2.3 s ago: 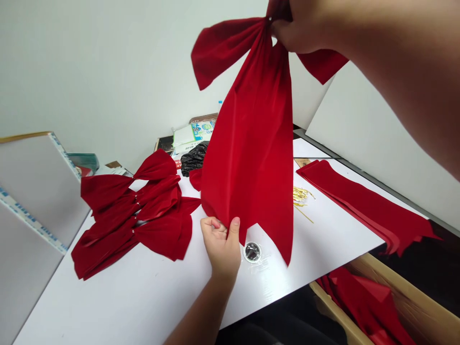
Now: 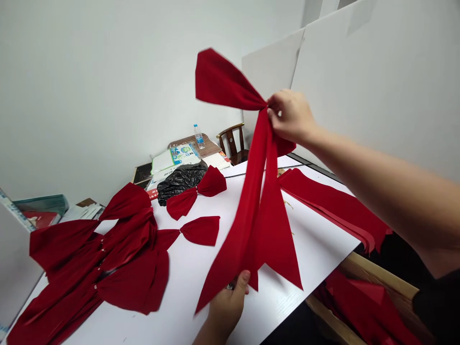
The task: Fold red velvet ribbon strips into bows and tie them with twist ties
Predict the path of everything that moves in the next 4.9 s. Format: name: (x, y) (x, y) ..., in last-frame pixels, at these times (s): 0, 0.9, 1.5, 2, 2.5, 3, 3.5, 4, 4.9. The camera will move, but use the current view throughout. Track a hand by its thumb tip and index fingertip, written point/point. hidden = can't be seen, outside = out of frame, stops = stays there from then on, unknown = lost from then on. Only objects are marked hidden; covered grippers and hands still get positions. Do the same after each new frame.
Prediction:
large red velvet bow with tails: (257, 168) (344, 163) (323, 169) (320, 172) (264, 182) (216, 194) (199, 200) (203, 197) (209, 194)
gold twist tie: hidden (251, 212) (252, 213) (249, 214) (221, 192) (191, 197) (189, 196) (192, 195) (196, 195)
left hand: (243, 267)/(244, 292) (246, 205)/(250, 206) (246, 210)/(246, 213) (238, 216)/(244, 218) (212, 198)/(216, 198) (181, 202)/(186, 206) (185, 199)/(188, 202) (190, 196)/(193, 198) (190, 199)/(195, 200)
right hand: (269, 114)/(263, 112) (318, 141)/(313, 137) (300, 148)/(295, 147) (297, 153)/(291, 149) (243, 174)/(245, 170) (196, 194)/(201, 189) (189, 202)/(193, 196) (193, 203)/(196, 197) (197, 199)/(202, 194)

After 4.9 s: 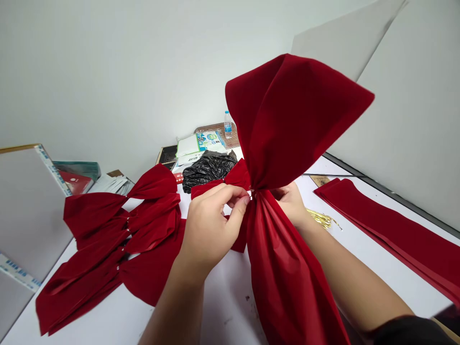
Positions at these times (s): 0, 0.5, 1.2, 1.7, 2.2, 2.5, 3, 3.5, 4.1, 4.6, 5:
large red velvet bow with tails: (267, 196) (267, 202) (268, 204) (261, 207) (244, 220) (251, 206) (254, 200) (254, 198) stops
gold twist tie: (252, 195) (252, 197) (252, 198) (246, 208) (233, 237) (242, 212) (242, 202) (244, 198) (247, 196) stops
left hand: (241, 198)/(246, 200) (244, 202)/(248, 203) (243, 201)/(246, 205) (232, 192)/(234, 196) (229, 213)/(235, 209) (232, 204)/(243, 201) (235, 202)/(243, 203) (240, 201)/(245, 199) (241, 200)/(244, 199) (234, 195)/(236, 195) (242, 196)/(243, 196)
right hand: (252, 200)/(254, 194) (252, 209)/(254, 199) (247, 204)/(252, 197) (242, 209)/(251, 202) (237, 231)/(232, 197) (241, 217)/(245, 193) (244, 202)/(246, 195) (242, 203)/(245, 198) (245, 201)/(246, 194) (245, 203)/(247, 197) (243, 205)/(248, 196)

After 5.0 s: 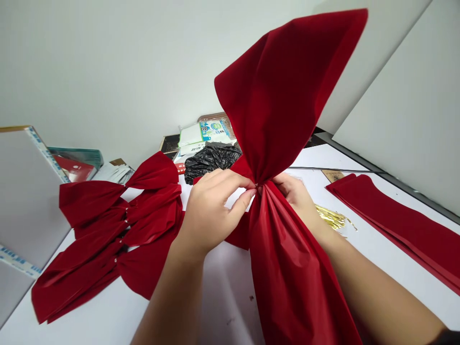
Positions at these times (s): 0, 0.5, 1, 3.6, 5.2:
left hand: (251, 190)/(253, 190) (241, 190)/(248, 194) (245, 192)/(257, 189) (262, 185)/(257, 191) (263, 186)/(256, 191)
right hand: (253, 201)/(259, 190) (254, 201)/(247, 191) (257, 197)/(254, 196) unknown

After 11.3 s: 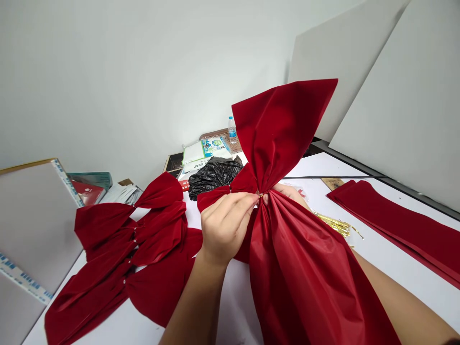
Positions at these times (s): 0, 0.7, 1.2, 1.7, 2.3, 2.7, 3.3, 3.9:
large red velvet bow with tails: (270, 199) (271, 205) (272, 210) (274, 219) (277, 208) (260, 215) (266, 238) (265, 249)
gold twist tie: (260, 196) (259, 202) (261, 210) (263, 222) (262, 198) (266, 199) (275, 203) (280, 214)
left hand: (250, 206)/(260, 199) (258, 204)/(258, 207) (260, 210)/(257, 216) (262, 221)/(255, 216) (254, 212)/(254, 207) (253, 200)/(263, 199) (265, 208)/(262, 198) (267, 224)/(263, 234)
right hand: (258, 186)/(251, 187) (258, 204)/(254, 194) (258, 218)/(259, 206) (253, 228)/(250, 211) (266, 200)/(268, 201) (273, 193)/(259, 183) (285, 211)/(251, 199) (296, 218)/(255, 208)

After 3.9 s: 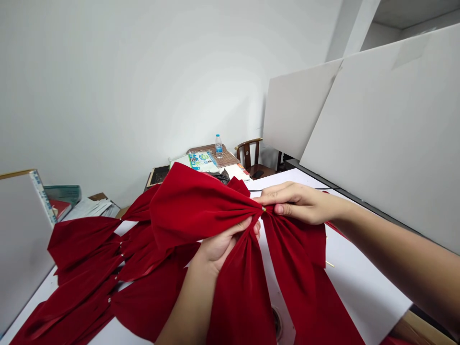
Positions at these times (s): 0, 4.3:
left hand: (256, 217)/(253, 228) (238, 260)/(230, 280)
right hand: (274, 212)/(248, 205) (338, 208)/(329, 207)

